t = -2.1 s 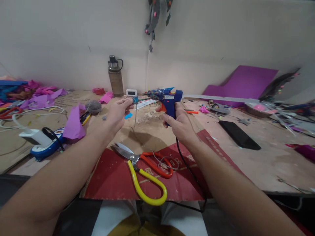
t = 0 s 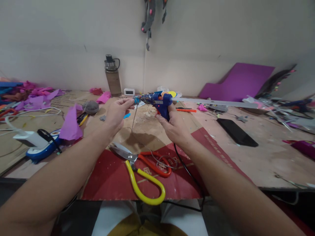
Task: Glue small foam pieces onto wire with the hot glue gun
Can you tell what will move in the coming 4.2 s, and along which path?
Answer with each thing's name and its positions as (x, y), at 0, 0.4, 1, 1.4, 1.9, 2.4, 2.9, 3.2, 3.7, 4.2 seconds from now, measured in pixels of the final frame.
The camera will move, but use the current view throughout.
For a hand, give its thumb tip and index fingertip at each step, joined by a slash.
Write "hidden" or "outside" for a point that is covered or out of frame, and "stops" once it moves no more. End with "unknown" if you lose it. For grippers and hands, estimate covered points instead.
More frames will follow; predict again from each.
blue hot glue gun: (160, 101) (160, 102) (166, 98) (168, 114) (174, 119) stops
small blue and grey foam piece on a thin wire: (136, 101) (138, 103) (133, 99) (139, 103) (148, 109) (150, 112) (150, 114) stops
left hand: (135, 100)/(135, 102) (136, 100)/(136, 103) (132, 99)/(130, 101) (138, 103)/(136, 104) (145, 110)/(143, 109) (149, 111)/(147, 109) (151, 112)/(148, 113) (153, 113)/(150, 115) (151, 115)/(150, 118) (151, 113)/(149, 115)
right hand: (157, 114)/(156, 99) (156, 114)/(155, 98) (161, 112)/(161, 106) (169, 118)/(171, 121) (148, 114)/(155, 108) (155, 111)/(156, 113) (155, 111)/(158, 115) (154, 111)/(154, 113) (152, 113)/(154, 116) (152, 114)/(152, 114)

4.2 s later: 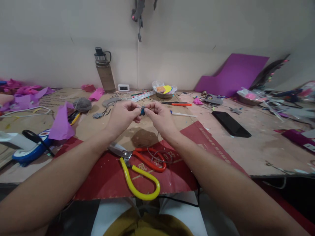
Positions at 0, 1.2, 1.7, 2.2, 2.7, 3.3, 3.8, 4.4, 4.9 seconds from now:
blue hot glue gun: (166, 113) (166, 113) (166, 113) (162, 113) (161, 93) (154, 97) stops
small blue and grey foam piece on a thin wire: (143, 111) (142, 111) (118, 95) (123, 96) (127, 97) (128, 98) (131, 100) (130, 99) (128, 98)
left hand: (144, 109)/(141, 111) (140, 111)/(139, 111) (115, 94)/(114, 96) (121, 95)/(120, 97) (125, 96)/(124, 99) (127, 97)/(125, 99) (129, 97)/(128, 101) (129, 96)/(127, 99) (128, 96)/(125, 98)
right hand: (145, 110)/(145, 110) (145, 111)/(147, 113) (127, 156)/(126, 157) (162, 118)/(166, 118) (157, 107)/(157, 97) (152, 111)/(150, 101) stops

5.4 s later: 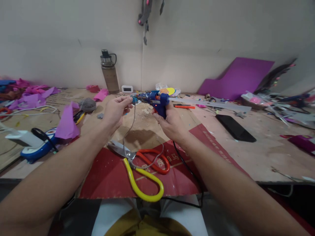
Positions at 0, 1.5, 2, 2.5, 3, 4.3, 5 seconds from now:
blue hot glue gun: (158, 100) hidden hidden hidden hidden hidden (167, 116)
small blue and grey foam piece on a thin wire: (135, 100) (146, 108) (146, 109) (148, 112) (147, 112) (151, 116) (135, 103)
left hand: (134, 97)/(131, 100) (145, 107)/(144, 107) (145, 108)/(144, 108) (149, 110)/(148, 113) (150, 111)/(149, 113) (149, 116)/(149, 116) (134, 102)/(133, 105)
right hand: (155, 113)/(152, 104) (150, 110)/(151, 110) (150, 109)/(153, 114) (152, 109)/(151, 110) (151, 112)/(151, 110) (152, 115)/(153, 116) (142, 122)/(139, 125)

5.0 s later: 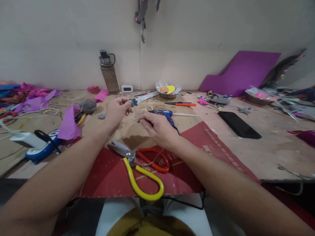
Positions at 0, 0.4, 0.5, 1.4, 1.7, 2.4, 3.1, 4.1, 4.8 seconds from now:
blue hot glue gun: (165, 115) (165, 115) (165, 115) (163, 93) (155, 97) (153, 99) stops
small blue and grey foam piece on a thin wire: (134, 103) (124, 97) (122, 95) (128, 98) (130, 100) stops
left hand: (133, 101)/(132, 104) (122, 97)/(122, 98) (120, 94)/(120, 96) (126, 98)/(124, 101) (128, 100)/(126, 103) (132, 101)/(130, 104) stops
right hand: (141, 121)/(138, 125) (131, 167)/(128, 167) (139, 134)/(141, 144) (158, 108)/(159, 100) (153, 112)/(150, 106) (154, 114)/(150, 107) (153, 113)/(150, 103) stops

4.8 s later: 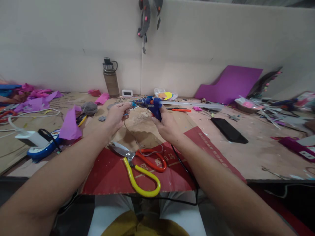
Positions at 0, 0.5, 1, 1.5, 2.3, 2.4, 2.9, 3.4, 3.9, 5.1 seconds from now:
blue hot glue gun: (153, 104) (164, 107) hidden hidden hidden hidden hidden hidden hidden hidden
small blue and grey foam piece on a thin wire: (133, 104) (133, 103) (141, 108) (144, 110) (146, 113) (146, 113) (148, 114) (146, 113) stops
left hand: (133, 105)/(129, 108) (132, 104)/(129, 107) (138, 109)/(138, 108) (143, 110)/(142, 108) (146, 111)/(146, 111) (145, 111)/(145, 112) (149, 114)/(149, 113) (145, 113)/(146, 113) (146, 114)/(145, 115) (148, 112)/(145, 114)
right hand: (153, 117)/(150, 106) (160, 117)/(163, 113) (153, 109)/(158, 108) (149, 112)/(151, 113) (149, 110)/(151, 117) (150, 111)/(151, 116) (151, 111)/(151, 114) (150, 115)/(150, 115) (148, 115)/(148, 117) (150, 115)/(149, 115)

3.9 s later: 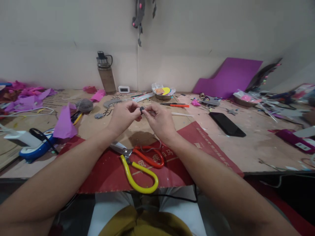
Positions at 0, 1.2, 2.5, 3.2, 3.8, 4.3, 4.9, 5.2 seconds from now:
small blue and grey foam piece on a thin wire: (142, 110) (142, 110) (145, 114) (144, 115) (142, 113) (141, 111) (138, 108) (124, 102)
left hand: (142, 110)/(142, 111) (144, 108)/(141, 110) (146, 113)/(144, 114) (145, 115)/(144, 115) (144, 112)/(141, 110) (140, 112)/(140, 111) (138, 108)/(135, 109) (122, 102)/(120, 102)
right hand: (144, 111)/(144, 114) (146, 111)/(146, 111) (146, 113)/(147, 114) (145, 115)/(146, 115) (145, 113)/(146, 108) (145, 113)/(146, 109) (142, 116)/(143, 120) (151, 103)/(151, 109)

